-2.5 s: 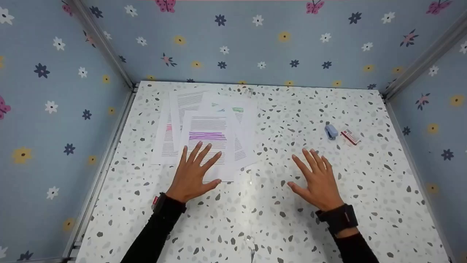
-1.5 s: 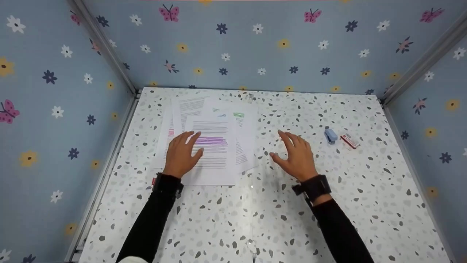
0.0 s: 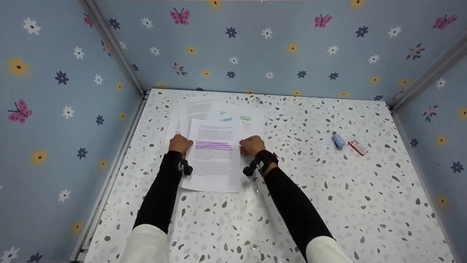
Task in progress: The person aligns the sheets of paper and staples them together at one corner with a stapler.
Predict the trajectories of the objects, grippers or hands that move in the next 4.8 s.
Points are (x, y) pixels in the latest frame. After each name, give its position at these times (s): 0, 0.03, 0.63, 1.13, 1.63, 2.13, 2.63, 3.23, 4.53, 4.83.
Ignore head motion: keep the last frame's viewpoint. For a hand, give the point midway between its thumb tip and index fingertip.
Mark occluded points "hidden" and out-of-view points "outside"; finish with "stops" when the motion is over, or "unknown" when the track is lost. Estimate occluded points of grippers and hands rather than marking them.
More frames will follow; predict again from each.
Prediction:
printed sheet with purple highlight: (213, 154) (213, 154) (216, 147) (238, 140) (269, 145) (294, 159) (300, 167) (303, 169) (307, 173) (307, 173)
left hand: (185, 140) (185, 140) (187, 136) (207, 127) (235, 132) (261, 142) (265, 151) (265, 153) (238, 136) (214, 131)
right hand: (236, 141) (236, 141) (238, 138) (259, 131) (288, 136) (313, 147) (318, 155) (317, 158) (307, 139) (290, 130)

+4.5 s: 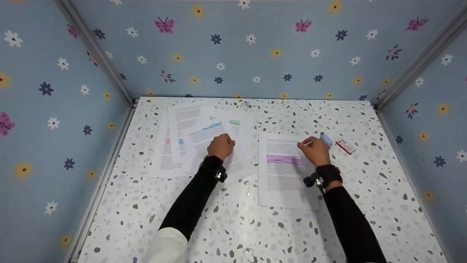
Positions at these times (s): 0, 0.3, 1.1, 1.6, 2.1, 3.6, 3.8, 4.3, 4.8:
printed sheet with blue highlighted top: (207, 148) (207, 148) (207, 148) (207, 148) (209, 151) (211, 150) (211, 148) (214, 144) (224, 142)
left hand: (227, 140) (203, 136) (173, 144) (178, 150) (179, 152) (182, 145) (183, 141) (186, 134) (194, 128)
right hand: (295, 141) (278, 133) (245, 126) (232, 133) (233, 137) (234, 140) (235, 138) (238, 131) (247, 128)

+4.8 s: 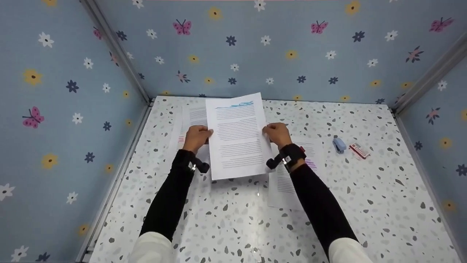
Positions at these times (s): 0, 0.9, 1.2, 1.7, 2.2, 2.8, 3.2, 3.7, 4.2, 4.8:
printed sheet with blue highlighted top: (238, 137) (269, 139) (282, 144) (292, 155) (297, 165) (298, 169) stops
left hand: (207, 127) (237, 128) (249, 134) (262, 143) (265, 152) (267, 157) stops
right hand: (259, 128) (290, 134) (303, 139) (313, 152) (319, 162) stops

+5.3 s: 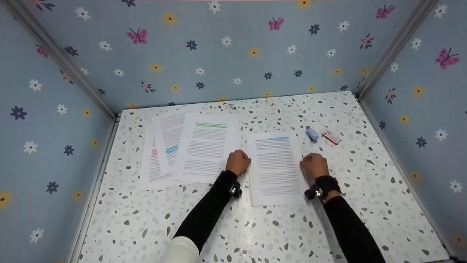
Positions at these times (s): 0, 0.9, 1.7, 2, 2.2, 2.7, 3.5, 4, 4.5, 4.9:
left hand: (243, 156) (243, 157) (242, 158) (239, 154) (223, 149) (188, 137) (173, 145) (173, 146) stops
right hand: (298, 158) (297, 158) (297, 158) (296, 154) (288, 149) (261, 139) (229, 145) (228, 147) (221, 148) (224, 145)

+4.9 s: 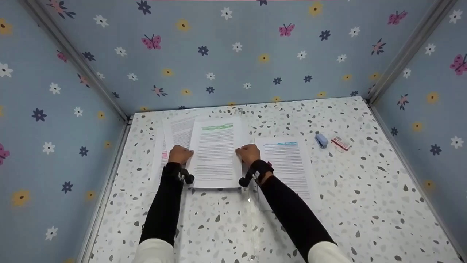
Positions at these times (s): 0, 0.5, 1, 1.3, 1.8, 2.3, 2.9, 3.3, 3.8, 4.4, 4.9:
printed sheet with green highlight: (216, 152) (220, 147) (230, 141) (237, 139) (252, 140) (270, 146) (282, 155) (286, 161) (287, 167) stops
left hand: (186, 151) (191, 146) (199, 142) (207, 139) (221, 138) (239, 144) (252, 156) (255, 162) (256, 167) stops
right hand: (233, 149) (239, 142) (249, 138) (255, 134) (272, 137) (289, 144) (301, 152) (304, 157) (306, 162) (305, 164) (307, 165)

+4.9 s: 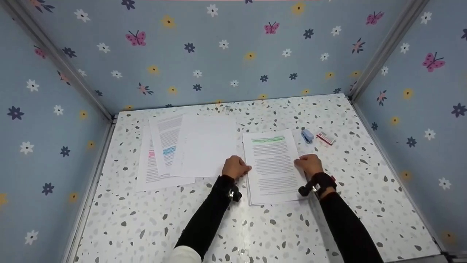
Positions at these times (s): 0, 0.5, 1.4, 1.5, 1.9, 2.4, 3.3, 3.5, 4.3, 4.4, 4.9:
left hand: (243, 165) (242, 164) (240, 162) (239, 162) (239, 163) (239, 163) (212, 142) (199, 139) (179, 141) stops
right hand: (294, 160) (293, 161) (296, 157) (295, 158) (295, 160) (295, 159) (282, 139) (272, 135) (238, 133) (236, 136) (230, 143)

